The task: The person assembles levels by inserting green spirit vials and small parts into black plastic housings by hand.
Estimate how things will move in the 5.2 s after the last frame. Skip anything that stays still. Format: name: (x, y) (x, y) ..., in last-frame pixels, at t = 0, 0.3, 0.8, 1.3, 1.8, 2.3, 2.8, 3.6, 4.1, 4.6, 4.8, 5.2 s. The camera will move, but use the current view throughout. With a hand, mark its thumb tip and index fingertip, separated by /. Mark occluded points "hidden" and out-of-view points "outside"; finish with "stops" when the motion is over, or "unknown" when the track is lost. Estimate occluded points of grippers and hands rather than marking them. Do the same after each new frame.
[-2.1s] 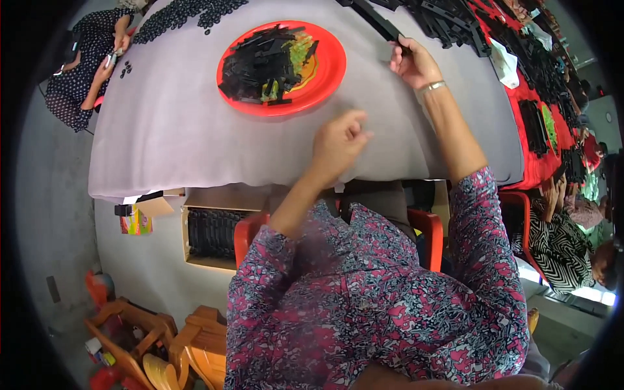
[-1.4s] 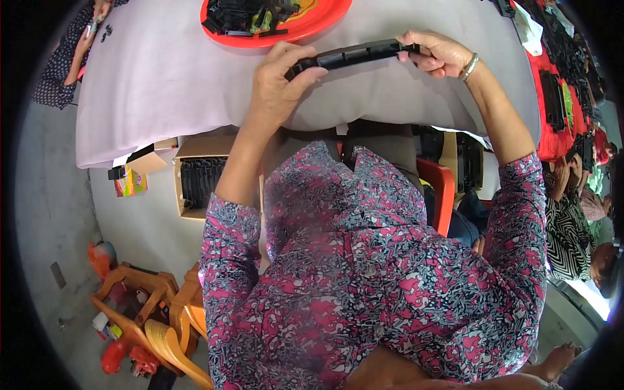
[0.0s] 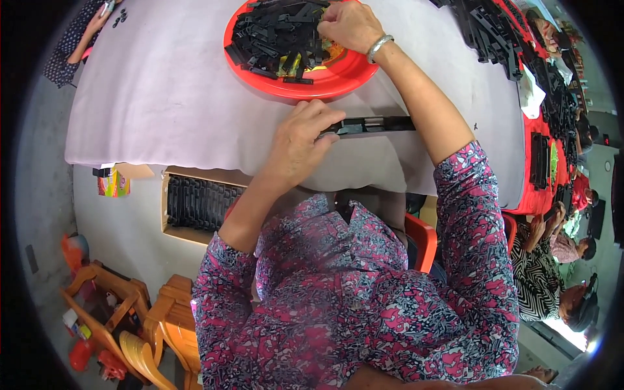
green spirit vial: hidden hidden (372, 68) (375, 120) (372, 120) (375, 121) hidden hidden hidden hidden hidden (363, 121)
left hand: (332, 140)/(339, 115) (331, 140)/(339, 116) (326, 133)/(336, 111) (329, 133)/(340, 110) (329, 134)/(340, 110) (330, 137)/(342, 114) (375, 124)/(377, 114) (364, 121)/(378, 103) (368, 123)/(376, 105) (361, 122)/(374, 104) (356, 120)/(372, 102) (344, 117)/(365, 102)
right hand: (323, 25)/(328, 26) (323, 22)/(328, 24) (392, 66)/(382, 68) (390, 124)/(391, 117) (385, 120)/(385, 117) (369, 149)/(387, 125) (366, 157)/(382, 138) (370, 158)/(383, 146) (367, 159)/(381, 149) (366, 160)/(375, 148) (365, 159)/(372, 146) (361, 157)/(371, 143)

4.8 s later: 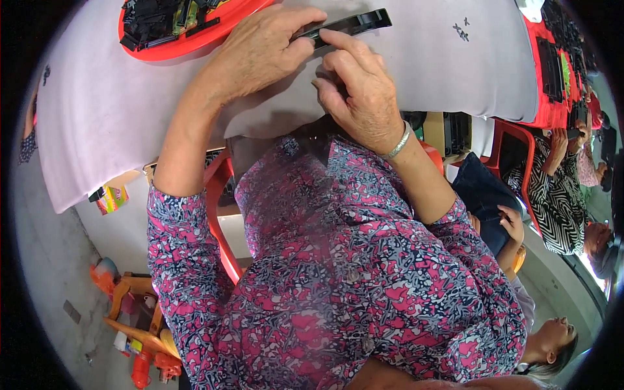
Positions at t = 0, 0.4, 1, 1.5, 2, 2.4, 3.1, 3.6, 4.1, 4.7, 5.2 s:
long black plastic level housing: (315, 36) (311, 40) (314, 40) (304, 45) (304, 43) (292, 48) (291, 56) (307, 40) (319, 42) (311, 52) (306, 40)
left hand: (298, 41)/(315, 15) (282, 42)/(307, 18) (298, 36)/(309, 32) (284, 37)/(291, 32) (261, 50)/(270, 27) (269, 53)/(280, 34) (273, 56)/(282, 39) (276, 50)/(279, 32) (305, 38)/(317, 29) (295, 49)/(303, 39) (292, 36)/(304, 29)
right hand: (323, 83)/(325, 66) (317, 82)/(322, 62) (318, 79)/(324, 63) (312, 70)/(314, 63) (312, 78)/(312, 59) (310, 73)/(297, 52) (307, 76)/(297, 56) (385, 38)/(386, 25) (365, 28)/(366, 12) (358, 37)/(355, 24) (356, 26)/(354, 17)

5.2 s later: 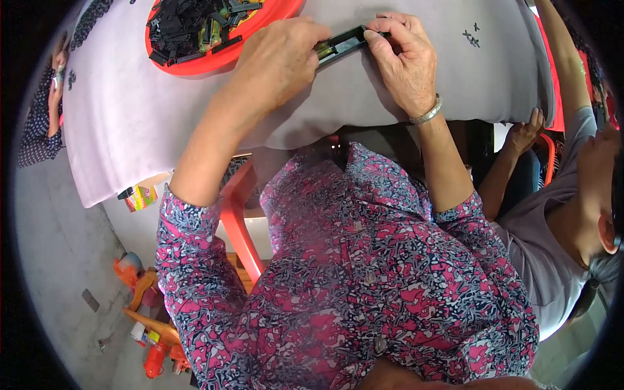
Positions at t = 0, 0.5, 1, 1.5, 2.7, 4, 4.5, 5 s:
long black plastic level housing: (326, 52) (332, 61) (331, 65) (334, 64) (351, 61) (336, 34) stops
small black plastic cover strip: hidden hidden hidden hidden outside (306, 21) (322, 29) (356, 49)
left hand: (311, 49)/(323, 41) (308, 59)/(318, 51) (306, 61)/(319, 52) (307, 61)/(317, 56) (316, 92)/(316, 60) (294, 22)/(289, 7) (298, 4)/(306, 8) (332, 27)/(348, 34)
right hand: (373, 37)/(371, 27) (376, 39)/(376, 29) (377, 42)/(378, 31) (380, 43)/(380, 33) outside (309, 34)/(300, 33) (328, 39)/(316, 39) (362, 52)/(348, 51)

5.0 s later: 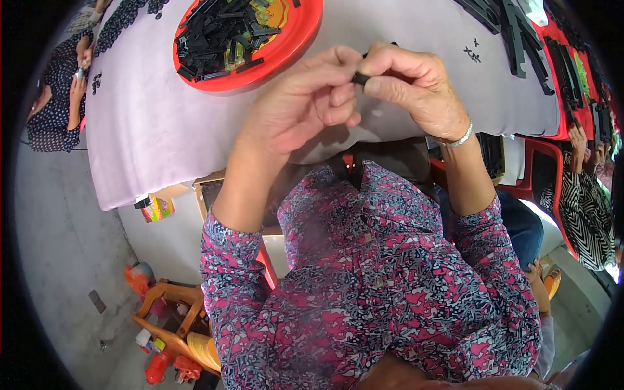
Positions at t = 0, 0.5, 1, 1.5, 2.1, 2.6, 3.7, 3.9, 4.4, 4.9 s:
long black plastic level housing: (348, 65) (348, 65) (348, 65) (348, 65) (348, 65) (338, 77) (355, 86) (359, 81) stops
small black plastic cover strip: (361, 78) (367, 106) (377, 99) (373, 79) (361, 78) (348, 69) (351, 80) (353, 76) stops
left hand: (340, 60)/(353, 66) (397, 41)/(390, 42) (425, 19)/(418, 19) (356, 79)/(359, 73) (340, 90)/(341, 81) (314, 82)/(317, 70) (335, 92)/(336, 83) (344, 86)/(338, 74) (338, 87)/(337, 81) (341, 83)/(335, 81)
right hand: (365, 81)/(354, 80) (374, 112)/(370, 105) (382, 107)/(377, 104) (380, 85)/(372, 68) (378, 68)/(374, 70) (367, 55)/(364, 60) (366, 65)/(367, 68) (368, 68)/(367, 69) (366, 70)/(363, 67) (361, 88)/(364, 73)

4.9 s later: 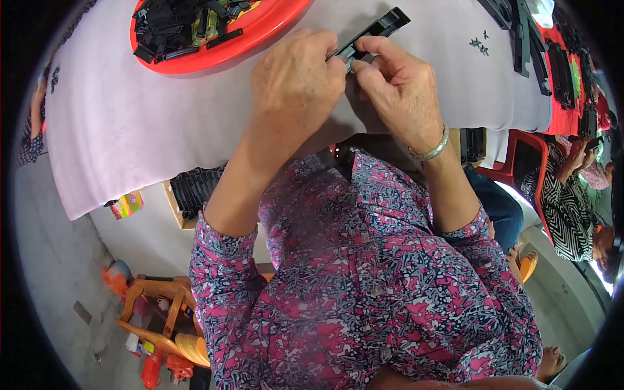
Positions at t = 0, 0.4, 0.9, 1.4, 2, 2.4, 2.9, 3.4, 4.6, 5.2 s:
long black plastic level housing: (345, 56) (343, 55) (343, 52) (327, 63) (322, 64) (320, 63) (312, 69) (311, 70) (334, 53) (336, 54)
small black plastic cover strip: (347, 48) (347, 46) (344, 43) (328, 54) (324, 55) (324, 54) (319, 57) (318, 59) (336, 43) (336, 43)
left hand: (332, 60)/(324, 58) (331, 59)/(323, 57) (335, 54)/(314, 57) (318, 69)/(312, 63) (308, 69)/(307, 58) (305, 71)/(307, 61) (302, 74)/(302, 68) (303, 74)/(302, 69) (326, 51)/(325, 43) (330, 53)/(329, 47)
right hand: (357, 67)/(359, 50) (363, 70)/(365, 49) (363, 33)/(358, 24) (350, 46)/(354, 42) (349, 46)/(354, 44) (346, 45)/(351, 44) (345, 46)/(352, 45) (342, 48)/(349, 45) (349, 41)/(344, 41) (348, 44)/(343, 44)

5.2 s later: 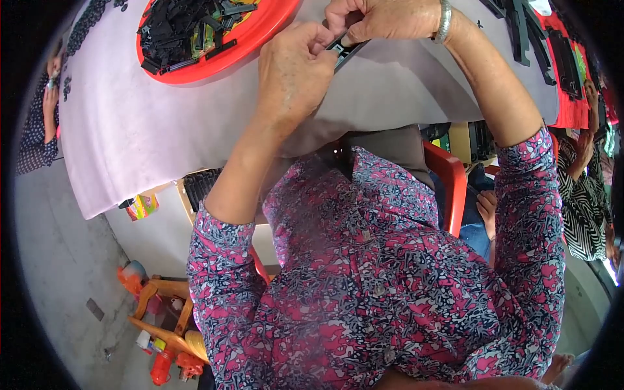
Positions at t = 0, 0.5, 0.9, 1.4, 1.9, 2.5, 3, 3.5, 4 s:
long black plastic level housing: (338, 54) (339, 56) (338, 58) (336, 61) (338, 62) (334, 71) (313, 73) (312, 75) (312, 78)
small black plastic cover strip: (334, 42) (333, 44) (331, 46) (330, 47) (330, 50) (326, 57) (311, 64) (307, 64) (306, 68)
left hand: (328, 52)/(328, 46) (329, 51)/(325, 44) (326, 52)/(325, 47) (323, 56)/(320, 48) (323, 55)/(321, 46) (322, 61)/(319, 50) (299, 79)/(301, 63) (300, 72)/(296, 60) (304, 75)/(302, 66)
right hand: (346, 41)/(341, 42) (345, 43)/(344, 44) (341, 44)/(349, 43) (342, 44)/(345, 43) (339, 49)/(346, 48) (330, 53)/(343, 53) (335, 53)/(337, 48) (316, 59)/(323, 53) (317, 62)/(325, 58)

